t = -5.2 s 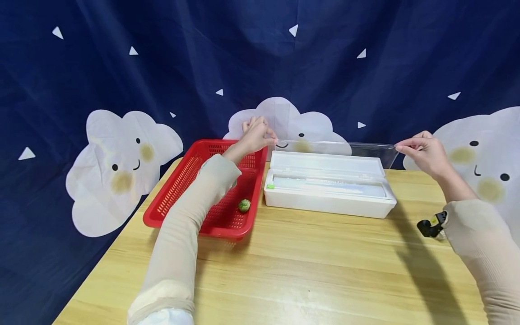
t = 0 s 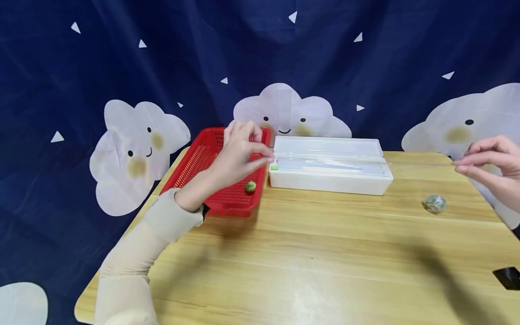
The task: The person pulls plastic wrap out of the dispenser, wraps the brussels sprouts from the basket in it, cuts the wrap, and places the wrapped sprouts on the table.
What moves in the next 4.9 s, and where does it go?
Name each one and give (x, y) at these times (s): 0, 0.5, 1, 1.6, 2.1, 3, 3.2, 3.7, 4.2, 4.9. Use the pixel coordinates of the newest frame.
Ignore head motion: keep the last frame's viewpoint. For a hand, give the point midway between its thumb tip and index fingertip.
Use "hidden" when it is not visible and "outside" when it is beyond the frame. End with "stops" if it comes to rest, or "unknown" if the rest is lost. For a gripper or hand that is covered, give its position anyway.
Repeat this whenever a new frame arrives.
clear plastic wrap sheet: hidden (339, 185) (336, 206) (331, 214) (330, 218) stops

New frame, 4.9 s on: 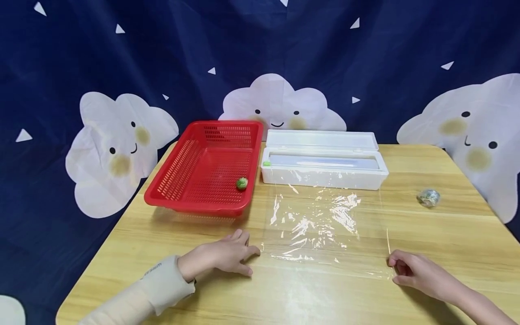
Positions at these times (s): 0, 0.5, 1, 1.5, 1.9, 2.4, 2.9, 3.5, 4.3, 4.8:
left hand: (254, 267) (253, 260) (267, 250) (273, 236) (270, 237) stops
right hand: (392, 276) (398, 279) (398, 269) (391, 260) (382, 254) (344, 225) (291, 183) (260, 167) (238, 173) (237, 180)

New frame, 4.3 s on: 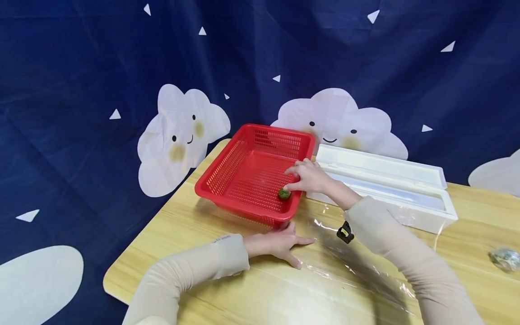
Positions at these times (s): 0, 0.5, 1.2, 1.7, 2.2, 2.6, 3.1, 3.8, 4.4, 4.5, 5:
green brussels sprout: (284, 193) (284, 193) (282, 195) (280, 194) (276, 183) (277, 176) (290, 179) (312, 187) (331, 198) (335, 201) (346, 226)
right hand: (284, 182) (281, 188) (284, 196) (283, 196) (274, 188) (273, 178) (286, 181) (308, 188) (328, 201) (332, 204) (344, 230)

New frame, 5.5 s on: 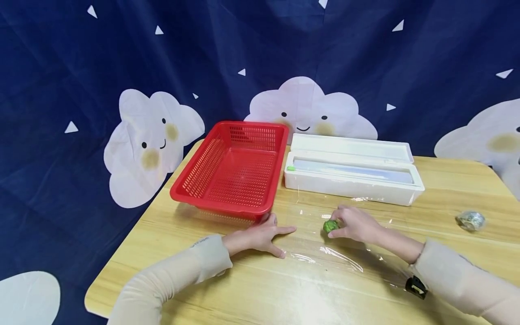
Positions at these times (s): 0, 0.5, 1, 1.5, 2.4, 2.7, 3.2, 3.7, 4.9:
green brussels sprout: (331, 227) (338, 240) (342, 243) (342, 242) (342, 243) (342, 242) (342, 241) (344, 246) (344, 246)
right hand: (331, 234) (337, 244) (340, 248) (340, 249) (338, 247) (338, 245) (340, 242) (372, 249) (400, 270)

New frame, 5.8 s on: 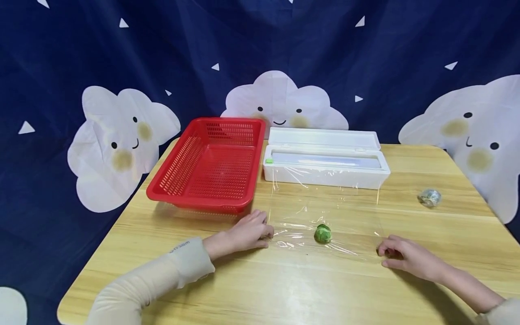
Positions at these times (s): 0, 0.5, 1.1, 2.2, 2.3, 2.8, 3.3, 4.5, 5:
clear plastic wrap sheet: (324, 214) (325, 212) (325, 209) (326, 205) stops
left hand: (268, 244) (271, 238) (271, 231) (273, 218) (272, 217) (270, 217) (271, 216) (270, 221) (271, 223)
right hand: (381, 262) (380, 257) (382, 247) (376, 235) (376, 235) (376, 234) (376, 233) (380, 236) (385, 233)

